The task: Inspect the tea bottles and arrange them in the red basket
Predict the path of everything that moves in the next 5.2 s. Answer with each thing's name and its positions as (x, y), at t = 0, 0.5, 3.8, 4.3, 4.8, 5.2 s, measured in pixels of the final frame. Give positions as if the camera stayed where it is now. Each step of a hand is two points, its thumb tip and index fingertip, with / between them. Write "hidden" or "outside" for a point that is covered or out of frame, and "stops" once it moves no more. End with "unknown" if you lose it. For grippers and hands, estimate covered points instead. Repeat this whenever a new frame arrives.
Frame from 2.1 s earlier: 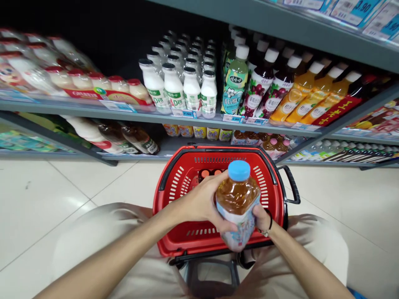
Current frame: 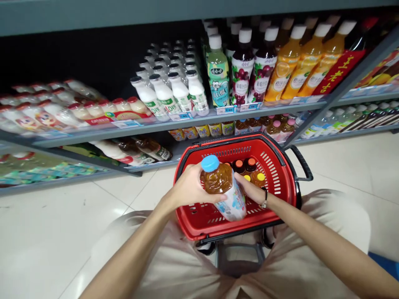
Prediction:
blue-capped jasmine tea bottle: (223, 189) (206, 184) (209, 190) stops
blue-capped jasmine tea bottle: hidden hidden hidden (200, 132) (133, 158) (167, 175)
left hand: (224, 197)/(221, 171) (211, 190)/(207, 170) unknown
right hand: (232, 173)/(221, 183) (233, 175)/(229, 180) (222, 205)/(218, 204) unknown

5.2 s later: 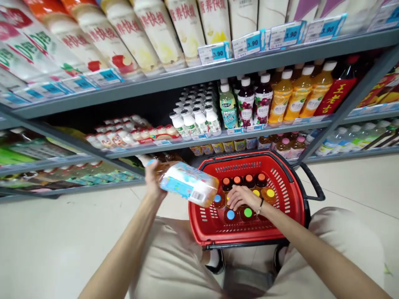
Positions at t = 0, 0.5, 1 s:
blue-capped jasmine tea bottle: (186, 183) (230, 187) (227, 199)
left hand: (158, 160)/(171, 164) (217, 153)/(232, 159) (218, 168)/(234, 177)
right hand: (232, 186)/(227, 200) (237, 190)/(233, 189) (229, 195)/(228, 199)

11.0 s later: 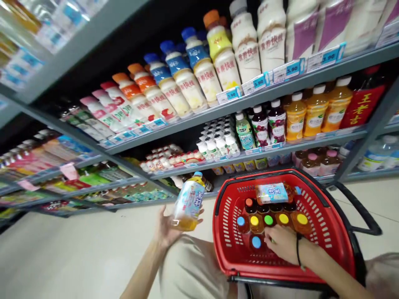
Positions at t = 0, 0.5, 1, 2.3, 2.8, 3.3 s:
blue-capped jasmine tea bottle: (188, 203) (251, 195) (264, 197) (252, 203) (255, 219) (255, 221)
left hand: (175, 202)/(194, 201) (252, 192)/(254, 182) (260, 201)/(250, 182) (255, 204)/(254, 191) (244, 201)/(258, 189) (246, 204)/(261, 193)
right hand: (266, 237)/(267, 242) (267, 191)/(258, 196) (274, 185)/(256, 187) (274, 190)/(263, 194) (262, 210)/(255, 220) (262, 211)/(254, 217)

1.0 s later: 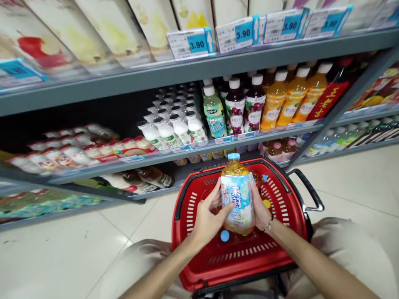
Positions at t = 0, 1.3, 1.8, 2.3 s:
blue-capped jasmine tea bottle: (237, 196) (225, 208) (229, 229) (228, 229)
left hand: (234, 203)/(221, 179) (230, 212)/(226, 190) (217, 217)/(232, 189) (220, 219)/(236, 194)
right hand: (247, 180)/(228, 184) (250, 188)/(235, 192) (236, 213)/(226, 225) (235, 212)/(225, 219)

